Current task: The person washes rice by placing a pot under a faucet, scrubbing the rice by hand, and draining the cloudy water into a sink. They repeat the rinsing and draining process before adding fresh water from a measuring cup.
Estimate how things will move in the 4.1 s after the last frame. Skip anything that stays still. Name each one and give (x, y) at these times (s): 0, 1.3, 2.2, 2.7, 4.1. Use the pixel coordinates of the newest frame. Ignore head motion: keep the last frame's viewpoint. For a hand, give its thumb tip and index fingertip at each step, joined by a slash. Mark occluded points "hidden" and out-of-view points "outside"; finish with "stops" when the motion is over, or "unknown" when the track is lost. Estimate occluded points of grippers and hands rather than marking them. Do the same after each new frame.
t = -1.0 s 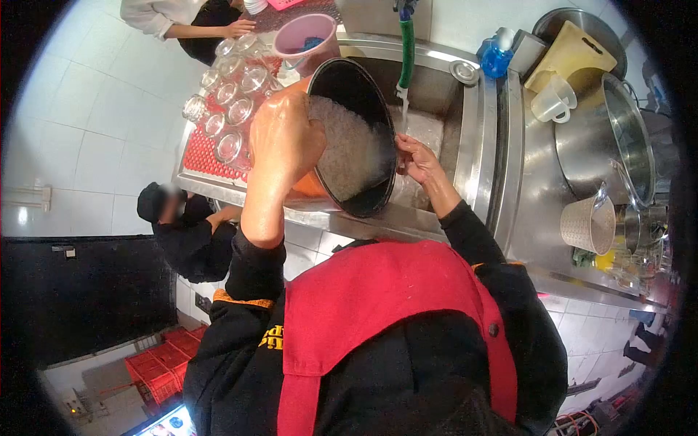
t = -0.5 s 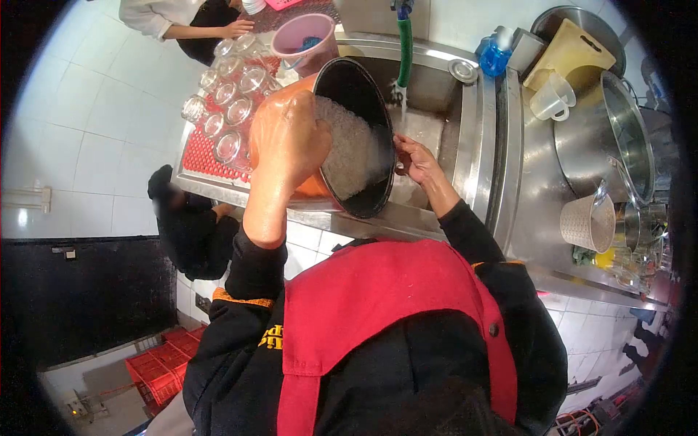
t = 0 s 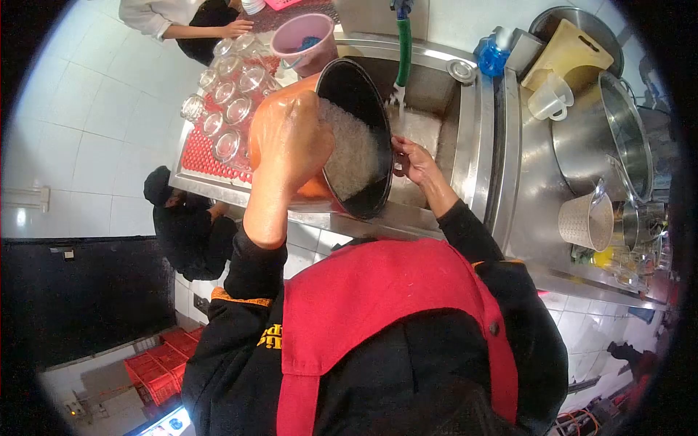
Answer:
orange rice pot with black interior: (334, 137) (510, 181) (531, 203) stops
clear plastic measuring cup: (550, 97) (550, 97) (550, 97) (550, 97) (633, 328)
left hand: (318, 118)/(320, 105) (481, 151)/(473, 150) outside (418, 11)/outside unknown
right hand: (394, 138)/(389, 135) (582, 204)/(581, 203) (607, 182)/(607, 183) (558, 110)/(563, 121) (633, 348)/(633, 345)

